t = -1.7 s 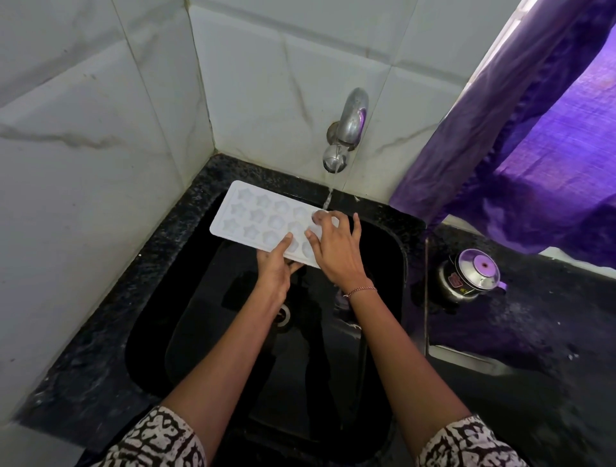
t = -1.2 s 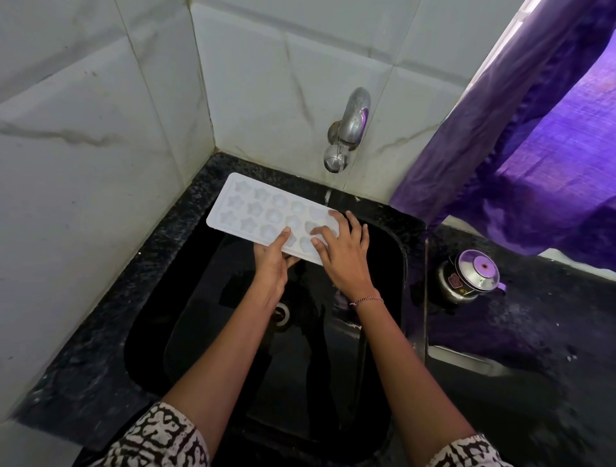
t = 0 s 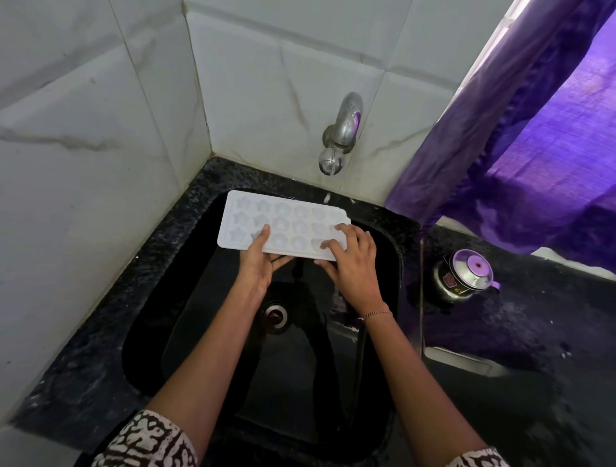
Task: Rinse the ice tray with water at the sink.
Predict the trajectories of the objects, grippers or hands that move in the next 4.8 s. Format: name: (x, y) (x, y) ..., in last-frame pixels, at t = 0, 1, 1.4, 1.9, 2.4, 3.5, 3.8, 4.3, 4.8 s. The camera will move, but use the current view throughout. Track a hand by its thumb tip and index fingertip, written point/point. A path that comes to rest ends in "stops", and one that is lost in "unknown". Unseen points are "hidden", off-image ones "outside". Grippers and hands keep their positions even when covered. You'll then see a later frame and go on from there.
white plastic ice tray: (283, 226) (278, 228) (260, 237) (290, 252) (294, 244) (296, 233) (298, 231) (300, 233) (304, 226)
left hand: (272, 227)/(268, 225) (270, 234)/(259, 224) (261, 246)/(248, 237) (283, 253)/(277, 248) (286, 246)/(279, 240) (286, 235)/(280, 230) (286, 232)/(282, 228) (287, 234)/(284, 230) (290, 227)/(287, 224)
right hand: (319, 259)/(328, 247) (315, 274)/(320, 251) (316, 270)/(322, 252) (324, 252)/(320, 242) (314, 245)/(316, 237) (310, 247)/(314, 239) (308, 261)/(316, 250) (315, 260)/(322, 255) (316, 254)/(325, 244)

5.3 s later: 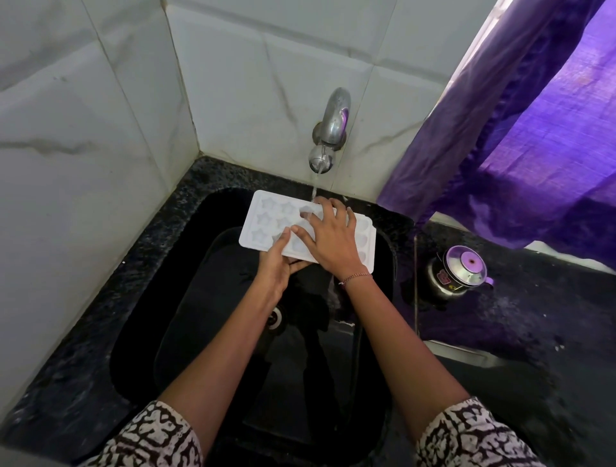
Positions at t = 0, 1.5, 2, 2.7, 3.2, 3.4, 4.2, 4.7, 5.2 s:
white plastic ice tray: (308, 231) (311, 239) (312, 227) (307, 227) (292, 245) (285, 251) (291, 298) (308, 290) (311, 287)
left hand: (293, 230)/(292, 225) (293, 236)/(295, 232) (293, 225)/(295, 222) (290, 225)/(290, 222) (292, 245)/(281, 245) (282, 256)/(270, 247) (278, 261)/(272, 257) (300, 265)/(305, 266) (308, 260)/(310, 256)
right hand: (295, 225)/(304, 217) (298, 253)/(305, 232) (311, 253)/(310, 236) (316, 255)/(299, 239) (307, 273)/(313, 233) (309, 280)/(312, 242) (307, 278)/(307, 284) (319, 262)/(331, 244) (312, 250)/(303, 226)

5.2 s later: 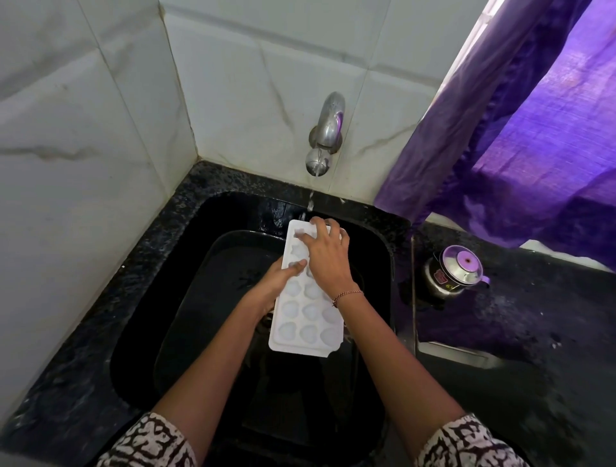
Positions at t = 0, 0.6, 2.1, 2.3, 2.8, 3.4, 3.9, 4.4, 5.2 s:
white plastic ice tray: (310, 288) (310, 282) (288, 282) (290, 279) (291, 265) (299, 267) (300, 274) (304, 276) (285, 255)
left hand: (306, 262)/(309, 258) (304, 255)/(306, 248) (282, 258)/(282, 252) (282, 255)/(283, 250) (286, 241)/(290, 241) (272, 225)/(297, 242) (279, 234)/(299, 251) (281, 237)/(300, 254) (252, 252)/(270, 252)
right hand: (310, 252)/(301, 228) (324, 247)/(315, 229) (314, 249)/(308, 245) (318, 252)/(310, 244) (325, 242)/(314, 231) (303, 239)/(304, 238) (296, 244)/(301, 237) (289, 248)/(287, 241) (322, 282)/(328, 269)

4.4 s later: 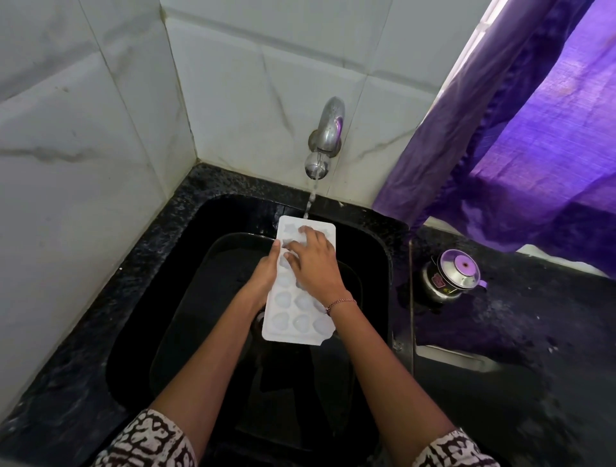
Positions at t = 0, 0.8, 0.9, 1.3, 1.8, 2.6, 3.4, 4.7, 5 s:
white plastic ice tray: (302, 279) (284, 258) (280, 259) (262, 268) (268, 262) (270, 282) (276, 284) (279, 288) (275, 296)
left hand: (280, 240)/(298, 257) (251, 255)/(269, 255) (240, 256)/(257, 256) (209, 260)/(228, 257) (204, 233)/(220, 242) (231, 236)/(229, 257) (239, 241)/(230, 265) (236, 241)/(228, 264) (235, 248)/(216, 271)
right hand: (288, 251)/(286, 244) (320, 286)/(327, 273) (315, 284)/(324, 268) (315, 284)/(310, 270) (317, 273)/(316, 254) (324, 163)/(343, 161) (314, 156)/(335, 150) (302, 186)/(324, 170) (307, 222)/(345, 194)

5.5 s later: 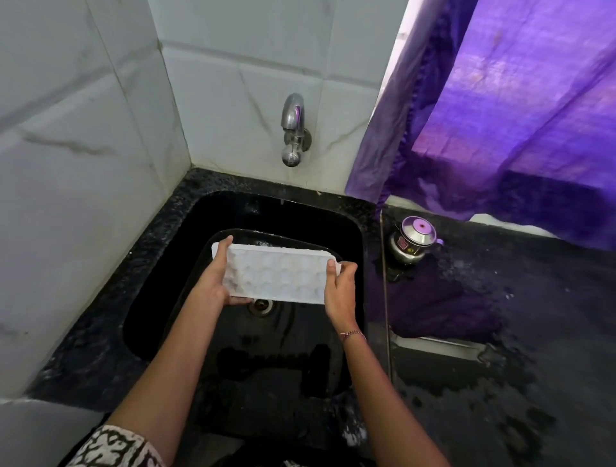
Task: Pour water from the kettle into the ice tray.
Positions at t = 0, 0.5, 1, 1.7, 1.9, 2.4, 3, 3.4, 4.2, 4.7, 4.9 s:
white plastic ice tray: (276, 273) (288, 284) (318, 296) (386, 297) (406, 296) (430, 296) (419, 299) stops
small steel kettle with purple lid top and handle: (413, 240) (413, 240) (413, 240) (413, 240) (413, 240) (413, 240) (413, 240) (413, 240) (414, 240) (426, 246) (431, 256)
left hand: (238, 236)/(246, 259) (233, 250)/(238, 270) (260, 263)/(266, 265) (333, 280)/(337, 281) (351, 285)/(354, 276) (379, 288)/(376, 279) (370, 292)/(366, 281) (365, 297)/(358, 280) (366, 297)/(365, 287) stops
right hand: (330, 260)/(333, 268) (338, 261)/(339, 280) (384, 283)/(371, 289) (443, 294)/(433, 300) (461, 293)/(456, 299) (488, 293)/(481, 290) (472, 301)/(466, 293) (479, 284)/(474, 274) (433, 237)/(432, 241) (443, 227)/(457, 242) (445, 234)/(457, 253)

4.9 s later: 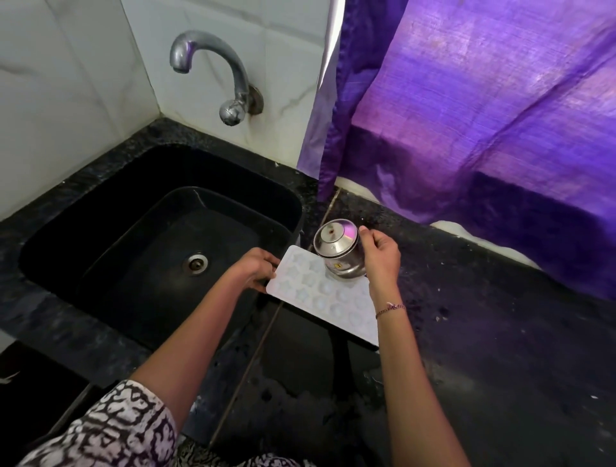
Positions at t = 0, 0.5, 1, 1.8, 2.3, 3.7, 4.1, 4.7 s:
small steel kettle with purple lid top and handle: (341, 248) (341, 250) (345, 253) (364, 264) (362, 266) (379, 274) (379, 276) (400, 280)
left hand: (271, 278)/(281, 268) (272, 278)/(281, 268) (272, 278)/(281, 269) (273, 279)/(281, 270) (284, 271)/(284, 273) stops
right hand: (362, 227)/(365, 250) (362, 227)/(367, 249) (368, 234)/(370, 253) (385, 243)/(388, 263) (385, 244)/(387, 266) (401, 253)/(406, 276) (400, 255)/(403, 276) (423, 262)/(422, 282)

